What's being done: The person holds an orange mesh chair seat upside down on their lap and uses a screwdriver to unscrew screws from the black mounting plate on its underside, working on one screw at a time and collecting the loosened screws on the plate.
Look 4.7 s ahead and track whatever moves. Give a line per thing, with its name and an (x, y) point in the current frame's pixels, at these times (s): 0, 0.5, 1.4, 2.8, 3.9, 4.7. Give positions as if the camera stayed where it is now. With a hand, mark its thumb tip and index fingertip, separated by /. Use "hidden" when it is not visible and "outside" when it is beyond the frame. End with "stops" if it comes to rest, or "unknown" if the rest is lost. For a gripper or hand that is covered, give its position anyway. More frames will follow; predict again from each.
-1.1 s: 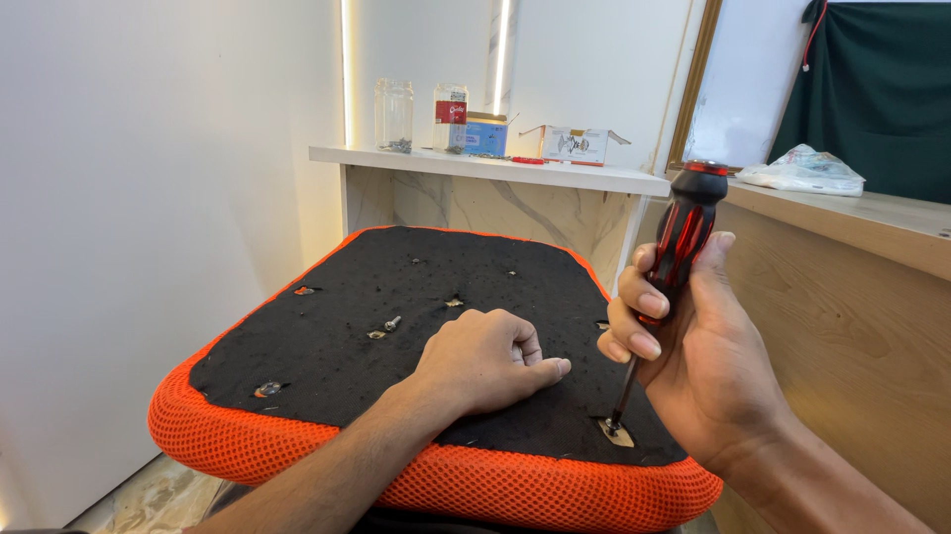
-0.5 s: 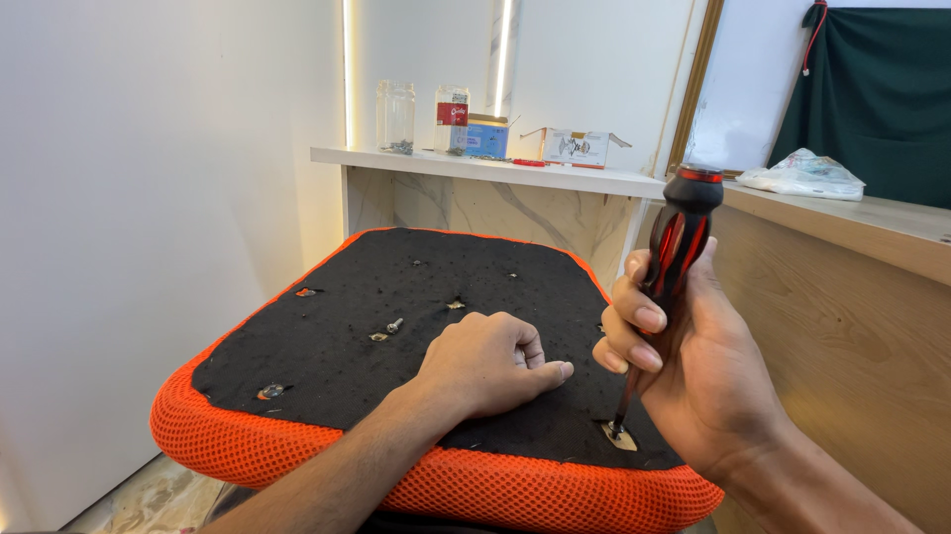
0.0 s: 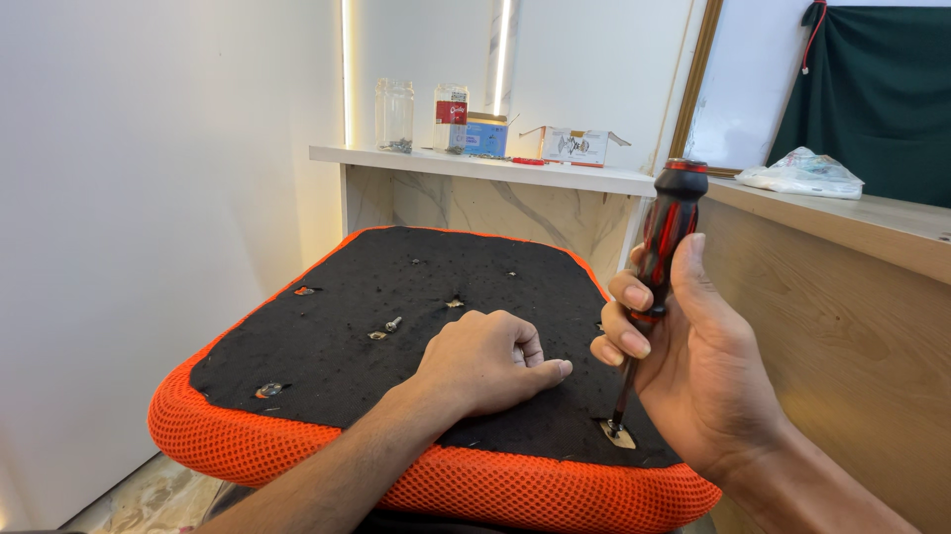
red and black screwdriver: (658, 267) (674, 268) (624, 266) (668, 268) (657, 260) (651, 266)
left hand: (563, 375)/(525, 384) (563, 375)/(525, 383) (563, 376)/(524, 385) (681, 421)/(675, 415) (566, 436)/(604, 408) (564, 414)/(567, 375)
right hand: (706, 242)/(638, 272) (725, 219)/(642, 266) (665, 226)/(597, 264) (729, 213)/(641, 240) (715, 217)/(625, 255) (694, 238)/(634, 264)

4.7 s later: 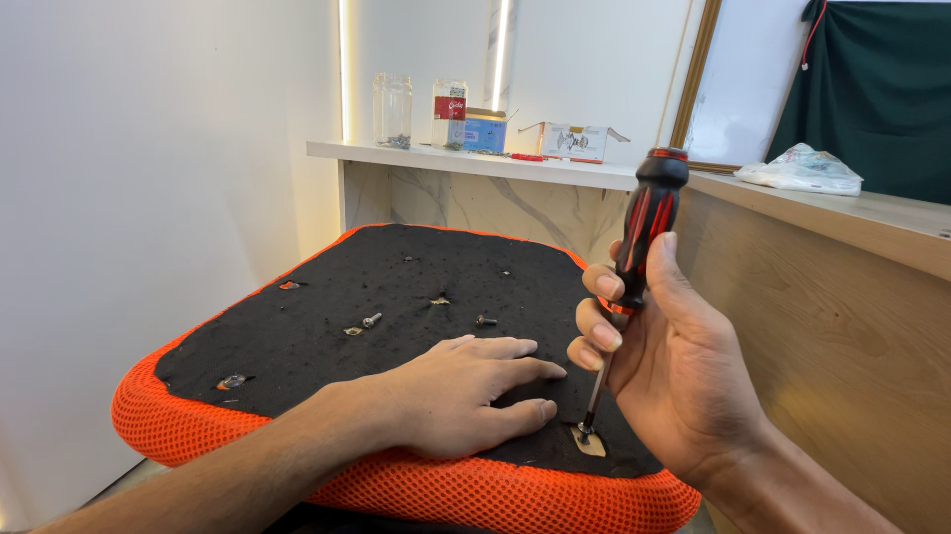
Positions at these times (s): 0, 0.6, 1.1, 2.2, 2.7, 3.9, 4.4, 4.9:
red and black screwdriver: (635, 264) (636, 263) (649, 262) (611, 258) (630, 259) (645, 258) (634, 257) (645, 257)
right hand: (678, 235)/(618, 263) (694, 224)/(620, 253) (700, 216)/(622, 250) (663, 226)/(597, 256) (682, 203)/(602, 243) (693, 205)/(621, 250) (696, 216)/(621, 254) (693, 208)/(615, 256)

